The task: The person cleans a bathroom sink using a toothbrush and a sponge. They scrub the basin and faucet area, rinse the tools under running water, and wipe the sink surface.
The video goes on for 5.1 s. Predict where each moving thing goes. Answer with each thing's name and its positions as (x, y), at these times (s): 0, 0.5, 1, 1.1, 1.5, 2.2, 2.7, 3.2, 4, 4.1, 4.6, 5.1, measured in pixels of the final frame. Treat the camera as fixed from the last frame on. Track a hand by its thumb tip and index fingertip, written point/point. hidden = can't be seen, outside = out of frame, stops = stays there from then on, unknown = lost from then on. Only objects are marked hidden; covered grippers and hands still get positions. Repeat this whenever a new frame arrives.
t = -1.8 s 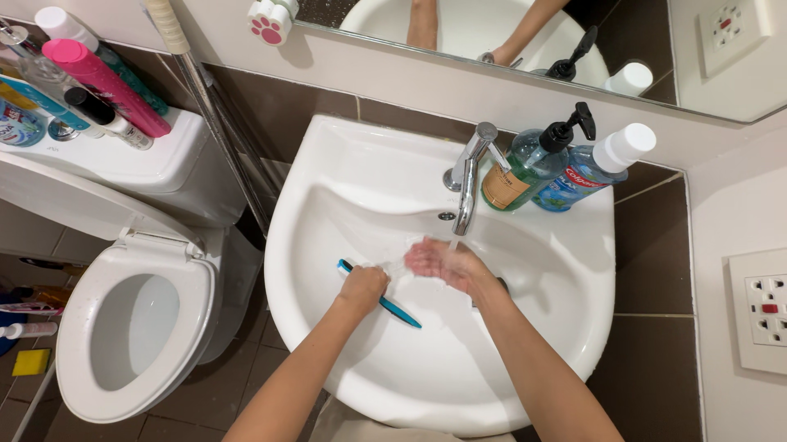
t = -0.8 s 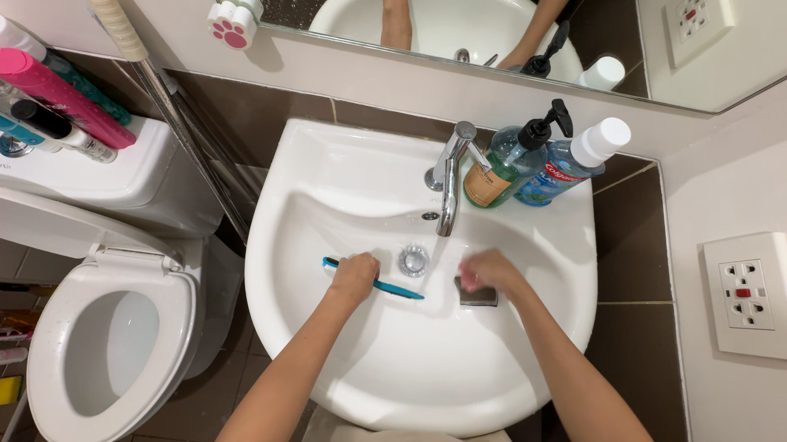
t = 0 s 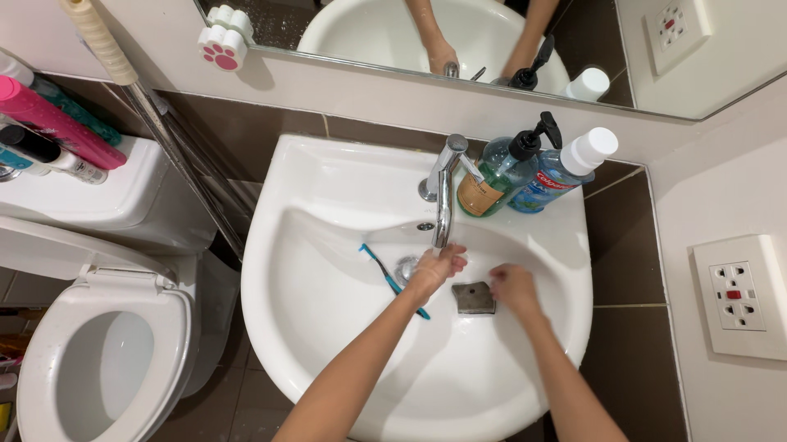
teal and black toothbrush: (395, 284) (395, 284) (395, 284) (395, 284) (431, 320) (399, 317) (392, 317) (320, 313) (330, 322) stops
small gray sponge: (473, 298) (473, 298) (473, 298) (473, 298) (473, 298) (473, 298) (473, 298) (443, 301) (402, 353) (400, 333) (403, 345) (406, 353)
chrome faucet lever: (469, 165) (469, 165) (469, 165) (469, 165) (469, 165) (469, 165) (462, 167) (447, 170) stops
left hand: (452, 245)/(462, 255) (418, 246)/(424, 248) (409, 262)/(407, 264) (420, 266)/(419, 263) (406, 260)/(408, 258) (406, 278)/(411, 289) (398, 286)/(404, 289) (339, 325)/(343, 308) (353, 331)/(355, 315) (354, 333)/(355, 316) (350, 325)/(355, 309) (354, 319)/(357, 306)
right hand: (497, 282)/(490, 275) (423, 236)/(406, 235) (417, 281)/(419, 277) (410, 294)/(416, 287) (446, 331)/(442, 337) (424, 312)/(418, 315) (466, 194)/(460, 178) (448, 313)/(441, 289) (407, 347)/(403, 339) (410, 341)/(406, 335) (409, 344)/(407, 334) (413, 342)/(412, 338)

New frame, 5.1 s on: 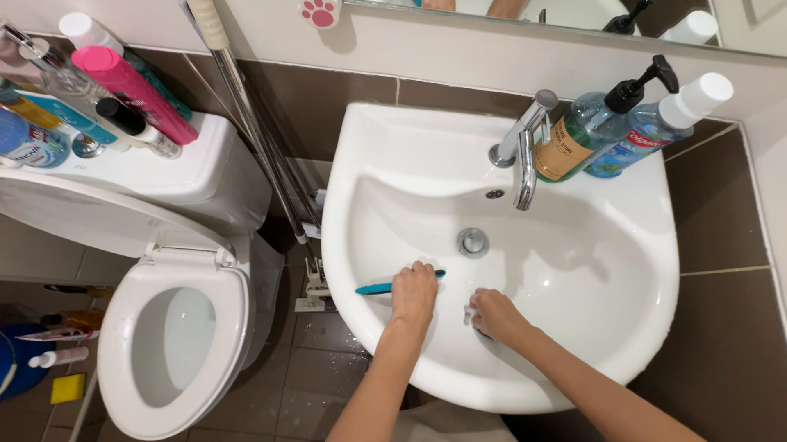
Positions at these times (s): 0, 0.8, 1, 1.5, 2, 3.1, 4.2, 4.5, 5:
teal and black toothbrush: (401, 285) (403, 280) (404, 285) (402, 277) (403, 281) (412, 271) (419, 273) (421, 272) (425, 275)
small gray sponge: (478, 319) (480, 315) (476, 306) (475, 295) (497, 311) (508, 309) (510, 312) (507, 312) (489, 319)
left hand: (421, 286)/(425, 273) (422, 288)/(425, 274) (424, 286)/(427, 275) (420, 287)/(424, 275) (424, 286)/(429, 276) (429, 282)/(434, 277) (434, 282)/(440, 278) stops
right hand: (480, 311)/(479, 307) (478, 314)/(477, 307) (476, 304)/(475, 297) (473, 304)/(471, 292) (504, 305)/(505, 300) (508, 300)/(512, 300) (508, 298)/(513, 296) (505, 301)/(510, 299) (488, 309)/(496, 313)

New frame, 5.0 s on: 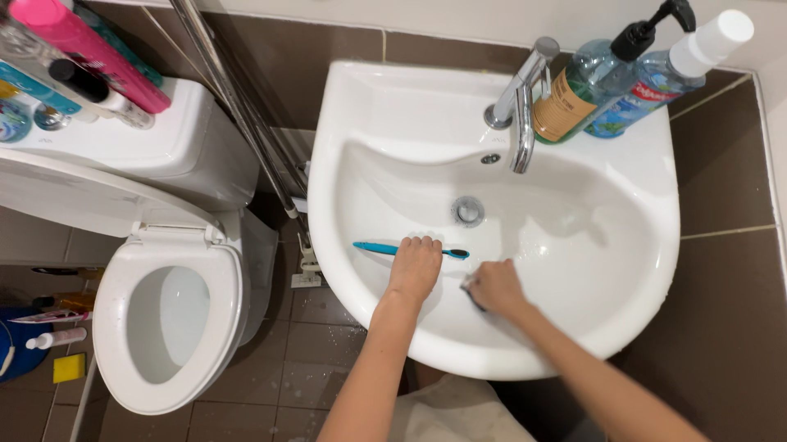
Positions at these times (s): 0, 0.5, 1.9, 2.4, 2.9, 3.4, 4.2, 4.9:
teal and black toothbrush: (411, 250) (403, 244) (404, 244) (404, 239) (420, 227) (387, 221) (374, 222) (420, 227)
small gray sponge: (477, 292) (503, 277) (511, 244) (543, 221) (567, 233) stops
left hand: (423, 262)/(429, 253) (411, 261)/(417, 248) (414, 256)/(418, 246) (410, 247)/(416, 238) (432, 222)/(429, 219) (393, 224)/(392, 225) (381, 217)/(380, 218) (435, 220)/(436, 215)
right hand: (476, 283)/(485, 286) (502, 275)/(508, 276) (500, 252)/(501, 252) (535, 227)/(533, 216) (536, 78)/(546, 37) (471, 204)/(460, 215) (462, 260)/(461, 277) (497, 250)/(509, 266)

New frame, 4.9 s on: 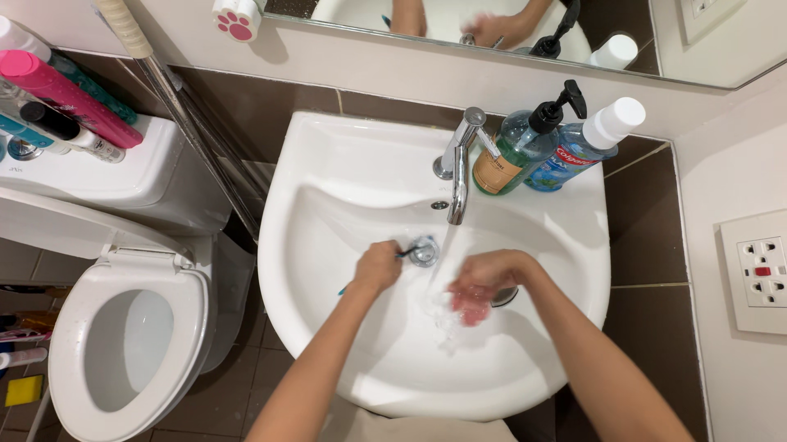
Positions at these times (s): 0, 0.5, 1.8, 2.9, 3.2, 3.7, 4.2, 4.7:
teal and black toothbrush: (382, 264) (394, 254) (385, 255) (446, 312) (451, 318) (442, 308) (424, 282) (426, 280)
small gray sponge: (502, 292) (450, 279) (421, 257) (433, 290) (433, 274) (433, 274) (433, 274) (412, 252)
left hand: (396, 259)/(398, 253) (413, 246)/(406, 248) (402, 247)/(396, 255) (448, 275)/(447, 290) (447, 279)/(445, 294) (448, 224)/(439, 218) (439, 248)/(438, 254) (411, 249)/(414, 254)
right hand: (451, 291)/(463, 307) (439, 286)/(444, 255) (500, 268)/(497, 280) (451, 258)/(445, 250) (458, 255)/(448, 256) (447, 249)/(431, 251) (529, 232)/(566, 212) (424, 254)/(422, 247)

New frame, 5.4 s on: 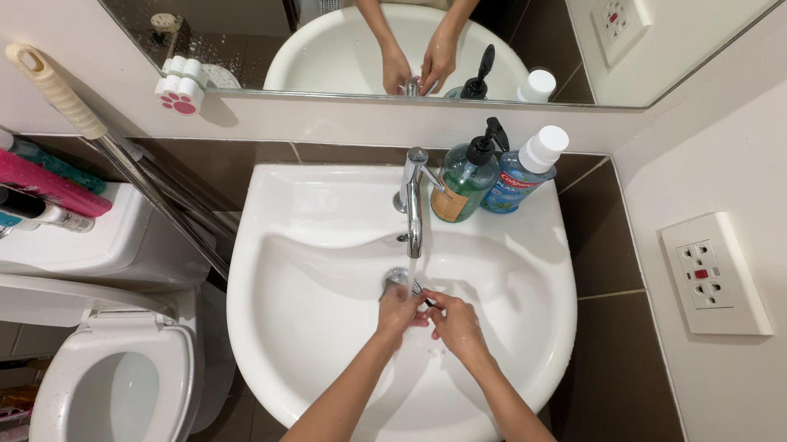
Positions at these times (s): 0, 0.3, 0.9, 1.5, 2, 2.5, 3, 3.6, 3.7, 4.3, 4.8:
teal and black toothbrush: (445, 316) (444, 319) (396, 309) (436, 312) stops
small gray sponge: (414, 292) (392, 302) stops
left hand: (418, 295)/(418, 292) (418, 267)/(422, 272) (314, 306)/(292, 264) (322, 257)/(318, 235) (386, 214)/(348, 186) (377, 266)/(407, 260) (319, 201)/(282, 181) (317, 221)/(291, 193) (324, 210)/(291, 187) (392, 275)/(419, 277) (353, 241)/(350, 243)
right hand: (431, 312)/(424, 294) (431, 307)/(426, 301) (389, 295)/(382, 288) (415, 270)/(390, 271) (443, 274)/(423, 265) (412, 253)/(392, 248) (422, 258)/(396, 243) (418, 278)/(394, 273) (406, 267)/(388, 267) (405, 263)/(396, 277) (417, 272)/(398, 270)

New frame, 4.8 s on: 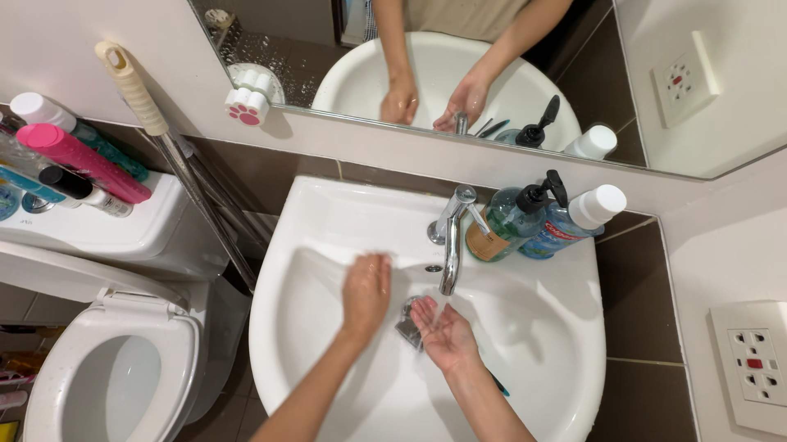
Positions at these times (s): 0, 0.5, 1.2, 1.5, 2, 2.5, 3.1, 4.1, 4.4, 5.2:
left hand: (386, 264)/(382, 264) (439, 275)/(424, 239) (421, 287)/(422, 299) (325, 349)/(334, 307) (434, 277)/(446, 276) (472, 286)/(490, 294) (329, 316)/(329, 276) (428, 277)/(436, 278) (438, 285)/(444, 294) (386, 314)/(387, 316)
right hand: (445, 303)/(424, 298) (481, 300)/(463, 287) (423, 290)/(405, 284) (398, 337)/(384, 361) (440, 305)/(436, 308) (536, 298)/(519, 303) (417, 278)/(395, 289) (433, 291)/(435, 283) (446, 315)/(440, 301) (460, 309)/(460, 298)

